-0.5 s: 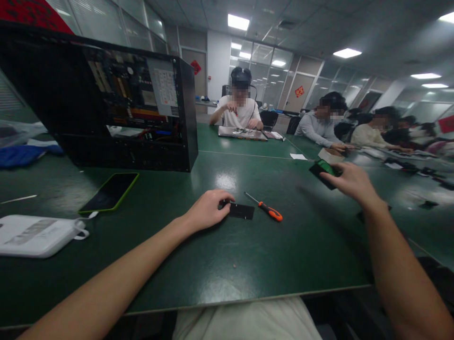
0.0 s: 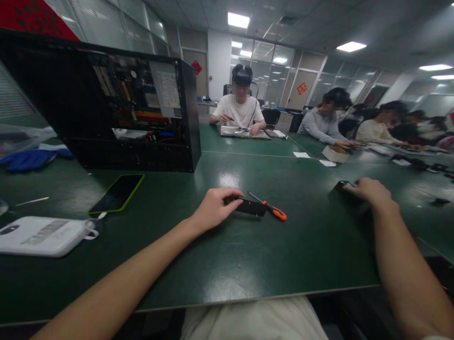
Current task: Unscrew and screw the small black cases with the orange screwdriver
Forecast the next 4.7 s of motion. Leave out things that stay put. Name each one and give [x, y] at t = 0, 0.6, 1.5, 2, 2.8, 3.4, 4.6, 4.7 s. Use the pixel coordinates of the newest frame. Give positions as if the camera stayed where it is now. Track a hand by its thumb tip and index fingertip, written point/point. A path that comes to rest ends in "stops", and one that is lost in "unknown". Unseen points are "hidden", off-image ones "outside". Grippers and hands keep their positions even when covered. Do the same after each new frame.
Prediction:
small black case with green circuit board: [337, 181] [346, 193] stops
flat black case lid: [248, 206] [257, 208] [353, 187] [349, 189] stops
left hand: [241, 202]/[244, 200] [244, 201]/[248, 200] [250, 210]/[258, 210] [250, 212]/[259, 212] [251, 214]/[260, 214] [252, 217]/[260, 219] [253, 221]/[261, 223] [253, 221]/[261, 223]

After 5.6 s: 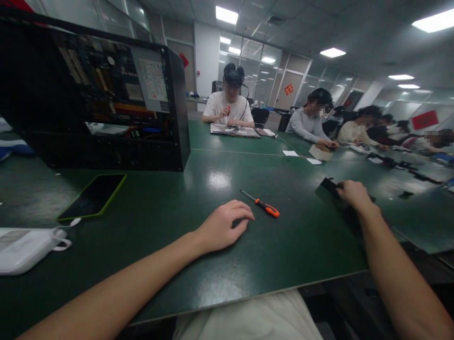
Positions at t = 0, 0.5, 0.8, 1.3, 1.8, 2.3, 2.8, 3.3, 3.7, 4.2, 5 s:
small black case with green circuit board: hidden [365, 217] [365, 217] [366, 219] [355, 203] [238, 215] [241, 218] [241, 218] [242, 218] [242, 218] [241, 223]
flat black case lid: hidden [368, 212] [368, 212] [369, 214] [357, 199] [238, 211] [241, 214] [242, 213] [242, 213] [242, 214] [241, 217]
orange and black screwdriver: [262, 205] [262, 205] [262, 205] [262, 205] [262, 205] [262, 205] [262, 204] [260, 202] [277, 187] [270, 188] [263, 194]
left hand: [247, 221]/[255, 223] [250, 218]/[244, 227] [248, 219]/[228, 228] [248, 222]/[228, 230] [248, 220]/[232, 227] [243, 224]/[246, 204] [244, 221]/[246, 209] [245, 220]/[247, 209] [246, 221]/[250, 210] [246, 221]/[251, 210] [236, 233]/[244, 214]

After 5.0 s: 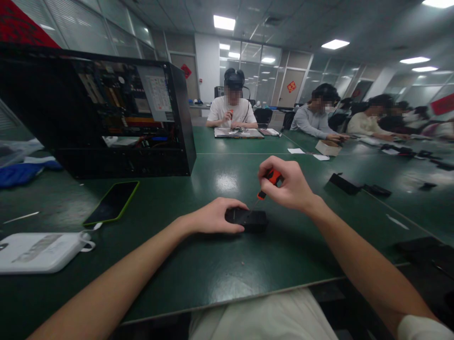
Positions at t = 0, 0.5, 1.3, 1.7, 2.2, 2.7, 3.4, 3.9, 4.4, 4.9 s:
orange and black screwdriver: [265, 192] [262, 197] [259, 201] [258, 200] [256, 200] [257, 196] [302, 196] [297, 201] [297, 205] [296, 209]
left hand: [243, 231]/[250, 213] [241, 228]/[246, 214] [241, 228]/[249, 213] [242, 227]/[248, 213] [242, 227]/[248, 213] [241, 228]/[248, 214] [263, 228]/[263, 215] [262, 227]/[263, 215] [265, 230]/[264, 216] [265, 231]/[264, 217]
right hand: [264, 181]/[263, 179] [263, 190]/[261, 190] [258, 192]/[250, 189] [258, 187]/[252, 186] [261, 196]/[249, 191] [256, 197]/[247, 190] [302, 192]/[302, 193] [298, 197]/[299, 198] [301, 209]/[295, 206] unknown

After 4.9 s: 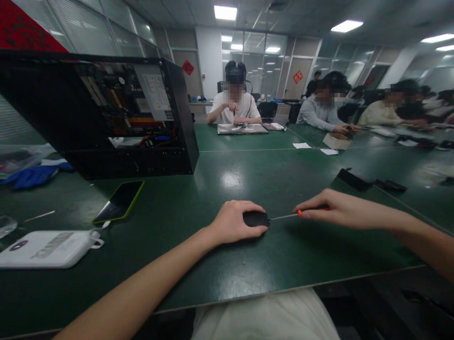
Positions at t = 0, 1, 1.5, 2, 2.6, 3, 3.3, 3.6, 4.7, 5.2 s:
orange and black screwdriver: [298, 208] [296, 220] [298, 210] [296, 222] [296, 221] [297, 224] [295, 233] [291, 236] [287, 217] [272, 212]
left hand: [266, 229]/[266, 215] [264, 228]/[263, 214] [264, 228]/[263, 213] [264, 234]/[262, 216] [263, 230]/[262, 215] [263, 230]/[262, 216] [263, 229]/[262, 214] [263, 229]/[261, 213] [246, 229]/[251, 213] [247, 228]/[252, 212]

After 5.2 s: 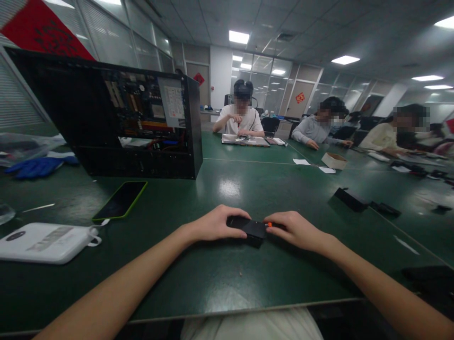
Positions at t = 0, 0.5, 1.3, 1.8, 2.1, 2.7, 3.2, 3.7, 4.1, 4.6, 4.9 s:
flat black case lid: [248, 226] [250, 228] [250, 229] [249, 226] [249, 227] [249, 227] [252, 229] [256, 230] [246, 210] [238, 212] [237, 214]
orange and black screwdriver: [272, 225] [295, 224] [270, 222] [270, 224] [269, 225] [268, 223] [267, 222] [284, 214] [278, 215] [274, 217] [278, 219]
left hand: [247, 238]/[253, 222] [248, 239]/[254, 224] [244, 240]/[249, 223] [242, 237]/[248, 222] [239, 238]/[245, 222] [239, 236]/[246, 221] [241, 237]/[247, 221] [252, 239]/[254, 224] [242, 203]/[240, 214] [233, 204]/[232, 209] [230, 203]/[231, 204]
right hand: [268, 231]/[262, 227] [288, 230]/[282, 229] [269, 226]/[257, 221] [269, 230]/[255, 223] [271, 231]/[255, 224] [268, 229]/[252, 222] [269, 225]/[255, 219] [283, 220]/[275, 215] [279, 221]/[271, 215] [275, 220]/[269, 216] [265, 242]/[259, 219]

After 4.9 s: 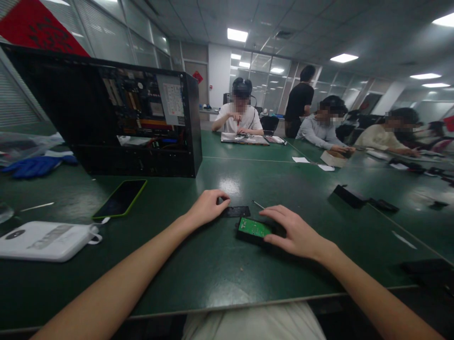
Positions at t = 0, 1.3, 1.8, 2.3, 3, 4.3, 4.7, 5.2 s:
small black case with green circuit board: [256, 231] hidden [380, 225] stops
flat black case lid: [237, 212] [241, 211] [259, 225] [381, 209] [379, 219] [381, 216] [380, 220] [380, 220]
left hand: [230, 201]/[230, 202] [238, 205]/[239, 206] [254, 222]/[259, 219] [251, 221]/[256, 214] [253, 228]/[259, 227] [257, 235]/[259, 234] stops

